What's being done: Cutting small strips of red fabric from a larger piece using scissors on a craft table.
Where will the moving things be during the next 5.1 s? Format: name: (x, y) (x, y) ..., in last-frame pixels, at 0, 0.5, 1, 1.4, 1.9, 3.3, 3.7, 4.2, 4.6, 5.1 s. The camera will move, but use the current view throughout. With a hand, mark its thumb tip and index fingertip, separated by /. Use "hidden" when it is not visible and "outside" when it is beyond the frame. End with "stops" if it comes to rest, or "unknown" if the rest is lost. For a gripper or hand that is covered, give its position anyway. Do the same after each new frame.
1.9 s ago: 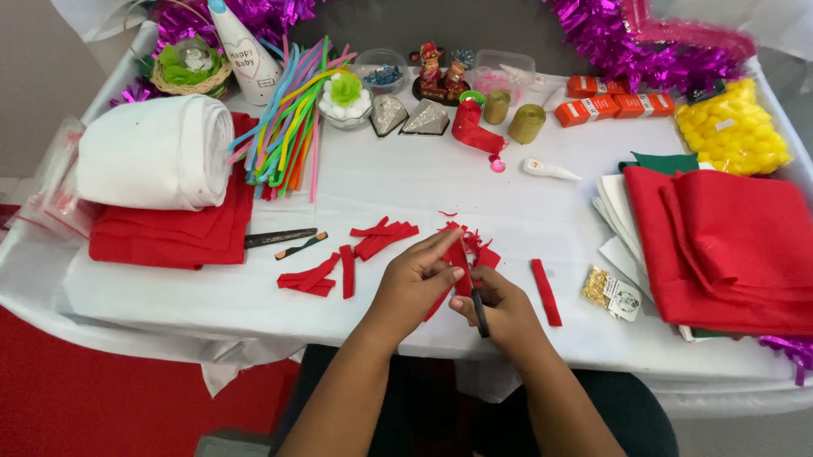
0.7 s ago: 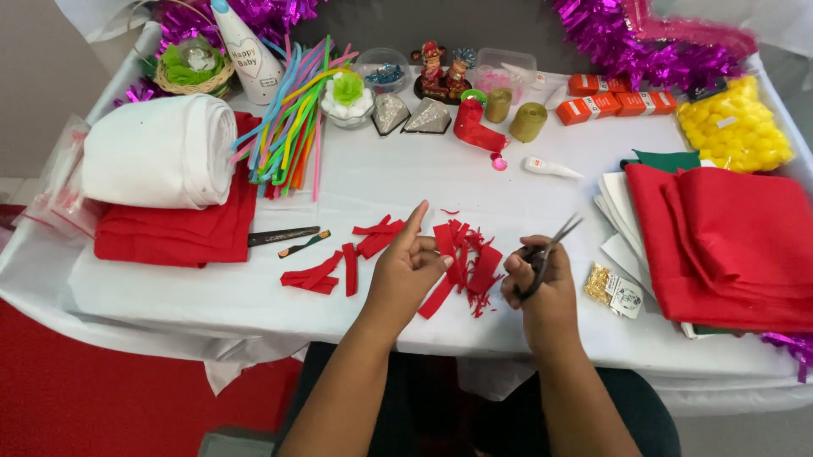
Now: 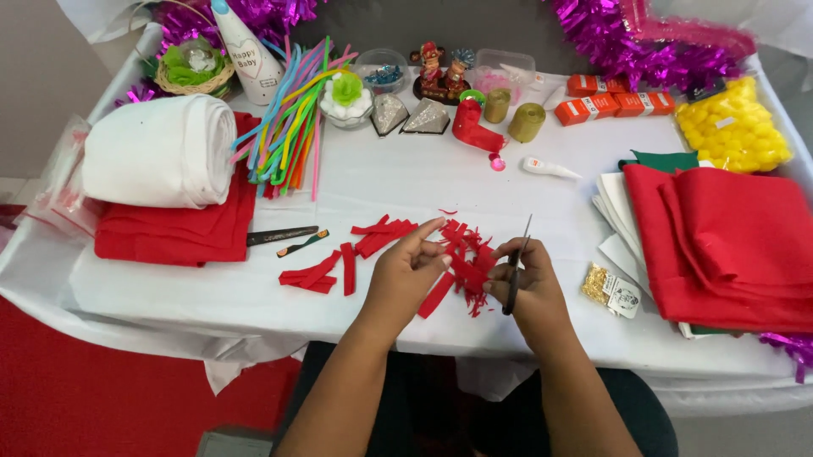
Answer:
black-handled scissors: (517, 267) (534, 262) (511, 271) (513, 272) (471, 296) (463, 299) (468, 295) (467, 295) (471, 295) (476, 296)
red felt strip: (467, 272) (478, 246) (459, 260) (460, 257) (426, 231) (435, 240) (446, 249) (444, 247) (453, 255) (460, 260)
left hand: (444, 262)/(441, 220) (466, 261)/(470, 240) (444, 256)/(431, 212) (452, 261)/(456, 241) (428, 250)/(426, 218) (435, 265)/(431, 216) (449, 268)/(443, 216) (443, 269)/(436, 220) (452, 278)/(447, 224) (459, 281)/(456, 230)
right hand: (480, 287)/(504, 252) (488, 270)/(523, 248) (468, 280)/(502, 255) (469, 279)/(503, 256) (442, 307)/(450, 286) (440, 313)/(449, 299) (442, 306)/(452, 292) (441, 308)/(450, 298) (444, 304)/(456, 290) (447, 297)/(458, 288)

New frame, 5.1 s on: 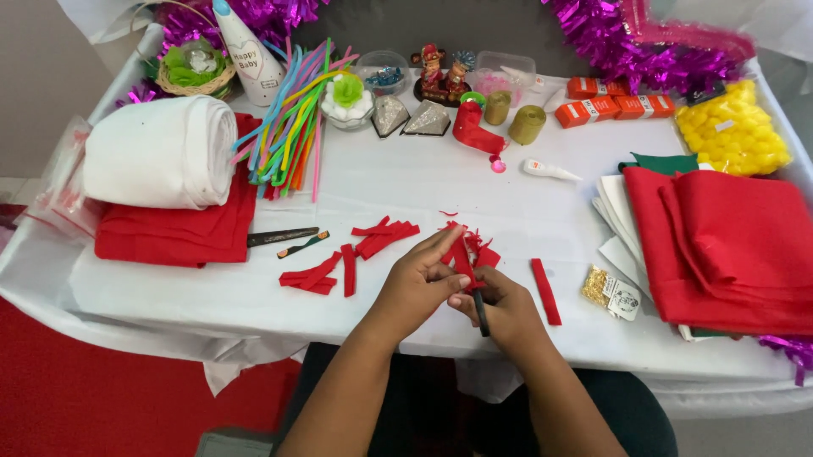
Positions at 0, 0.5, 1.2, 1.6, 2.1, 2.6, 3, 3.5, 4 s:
black-handled scissors: (476, 296) (485, 284) (482, 290) (481, 288) (480, 287) (533, 260) (536, 259) (516, 267) (506, 270)
red felt strip: (461, 259) (459, 257) (468, 263) (468, 262) (465, 260) (473, 278) (479, 281) (467, 271) (462, 265)
left hand: (459, 281)/(456, 229) (453, 278)/(449, 230) (467, 288)/(465, 234) (465, 288)/(465, 236) (466, 284)/(463, 226) (471, 311)/(453, 221) (457, 297)/(463, 229) (439, 260)/(446, 230) (441, 251)/(449, 230)
right hand: (448, 297)/(459, 287) (453, 292)/(463, 279) (459, 295)/(464, 289) (458, 295)/(462, 287) (456, 293)/(462, 288) (488, 273)/(521, 244) (493, 272)/(525, 241) (483, 289)/(501, 255) (471, 289)/(492, 255)

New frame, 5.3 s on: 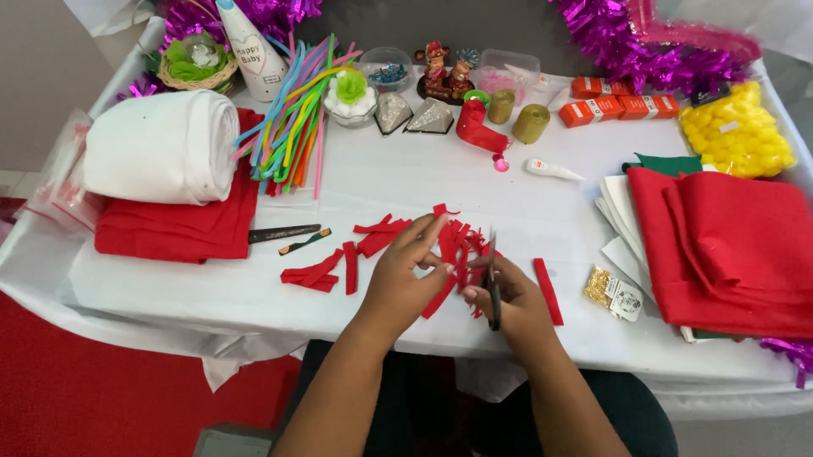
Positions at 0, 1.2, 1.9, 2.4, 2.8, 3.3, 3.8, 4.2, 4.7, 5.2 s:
black-handled scissors: (492, 282) (542, 260) stops
red felt strip: (446, 237) (489, 291) stops
red felt strip: (351, 268) (351, 268) (351, 268) (344, 249) (351, 244) stops
left hand: (443, 270)/(442, 215) (403, 250)/(409, 239) (348, 269)/(342, 254) (338, 249)/(338, 231) (338, 242)/(356, 234) (365, 253)/(360, 232) (362, 254)/(362, 233) (358, 247)/(362, 233) (351, 247)/(358, 229) (338, 243)/(350, 239)
right hand: (463, 290)/(472, 263) (503, 262)/(536, 242) (500, 269)/(529, 248) stops

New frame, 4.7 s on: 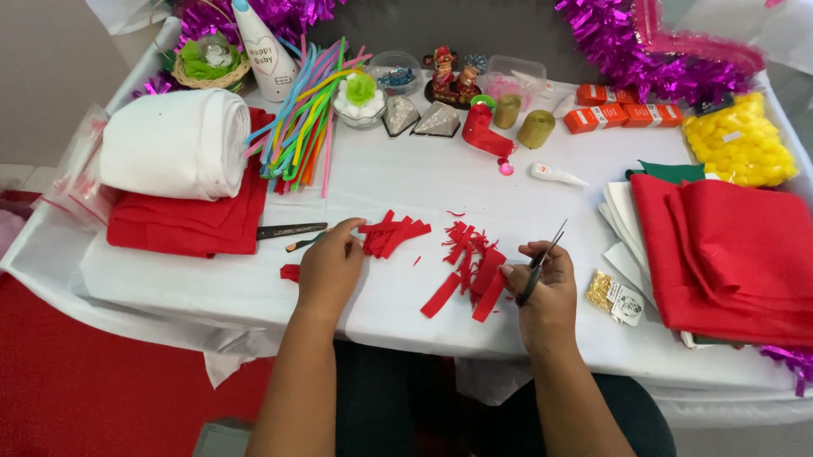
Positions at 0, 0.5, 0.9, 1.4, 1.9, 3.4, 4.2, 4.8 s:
red felt strip: (489, 296) (489, 296) (490, 296) (483, 292) (483, 293) (486, 275) (486, 285) (468, 269)
left hand: (357, 245)/(364, 228) (344, 242)/(355, 238) (337, 237)/(345, 221) (457, 293)/(468, 251) (466, 301)/(475, 245) (476, 295)/(476, 257) (471, 300)/(495, 271) (457, 291)/(465, 239)

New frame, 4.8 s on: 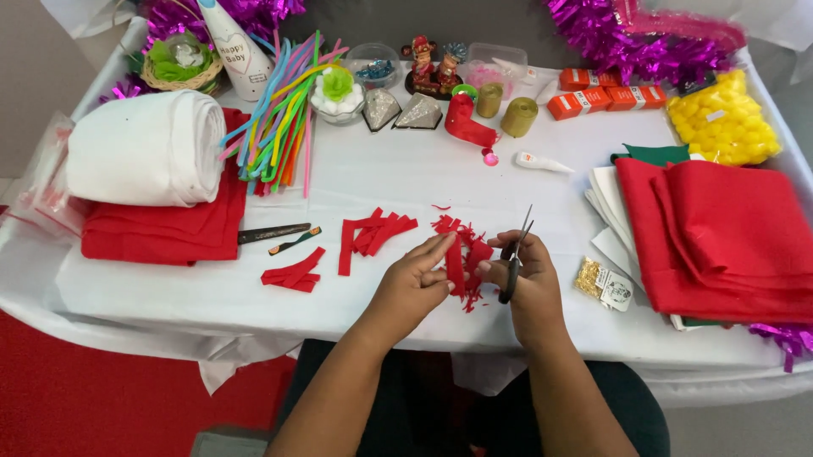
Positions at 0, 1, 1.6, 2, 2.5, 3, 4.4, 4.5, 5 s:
black-handled scissors: (514, 258) (514, 260) (506, 267) (488, 271) (516, 261) (500, 264) (492, 266) (486, 269) (493, 269)
red felt strip: (455, 264) (470, 268) (455, 289) (453, 273) (455, 264) (463, 267) (455, 265) (454, 264) (446, 253)
left hand: (444, 287)/(450, 233) (462, 274)/(462, 242) (461, 266)/(463, 240) (445, 254)/(445, 229) (453, 263)/(441, 234) (454, 264)/(445, 236) (442, 264)/(452, 257) (440, 261)/(452, 249) (441, 265)/(440, 232)
right hand: (481, 268)/(503, 239) (474, 269)/(502, 241) (469, 273)/(497, 244) (454, 281)/(478, 247) (480, 270)/(508, 246) (470, 277)/(493, 251) (458, 277)/(481, 248) stops

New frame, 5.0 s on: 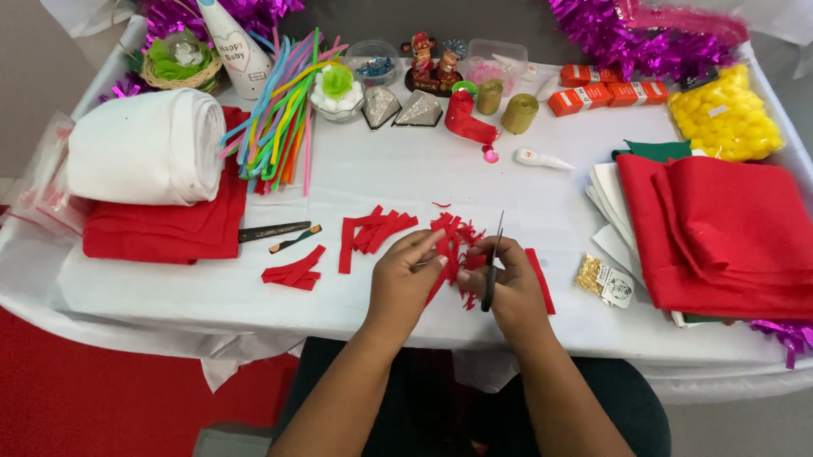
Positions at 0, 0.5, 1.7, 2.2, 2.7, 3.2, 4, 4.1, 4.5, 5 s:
black-handled scissors: (492, 265) (460, 297) (460, 298) (456, 293) (455, 292) (460, 291) (465, 285) (466, 284) (478, 274) (518, 258)
red felt strip: (445, 250) (418, 231) (425, 232) (431, 237) (429, 237) (439, 244) (453, 255) (453, 255) (450, 250) (466, 278)
left hand: (439, 262)/(438, 229) (422, 255)/(409, 212) (430, 262)/(419, 215) (433, 265)/(424, 219) (431, 265)/(421, 219) (439, 271)/(432, 224) (455, 278)/(453, 228) (454, 278)/(452, 228) (448, 278)/(446, 228) (456, 312)/(454, 226)
right hand: (453, 278)/(478, 246) (435, 312)/(444, 294) (431, 305)/(441, 291) (434, 303)/(440, 294) (429, 304)/(438, 295) (433, 297)/(444, 291) (440, 291)/(449, 284) (440, 291)/(449, 284) (451, 278)/(458, 270) (472, 271)/(503, 241)

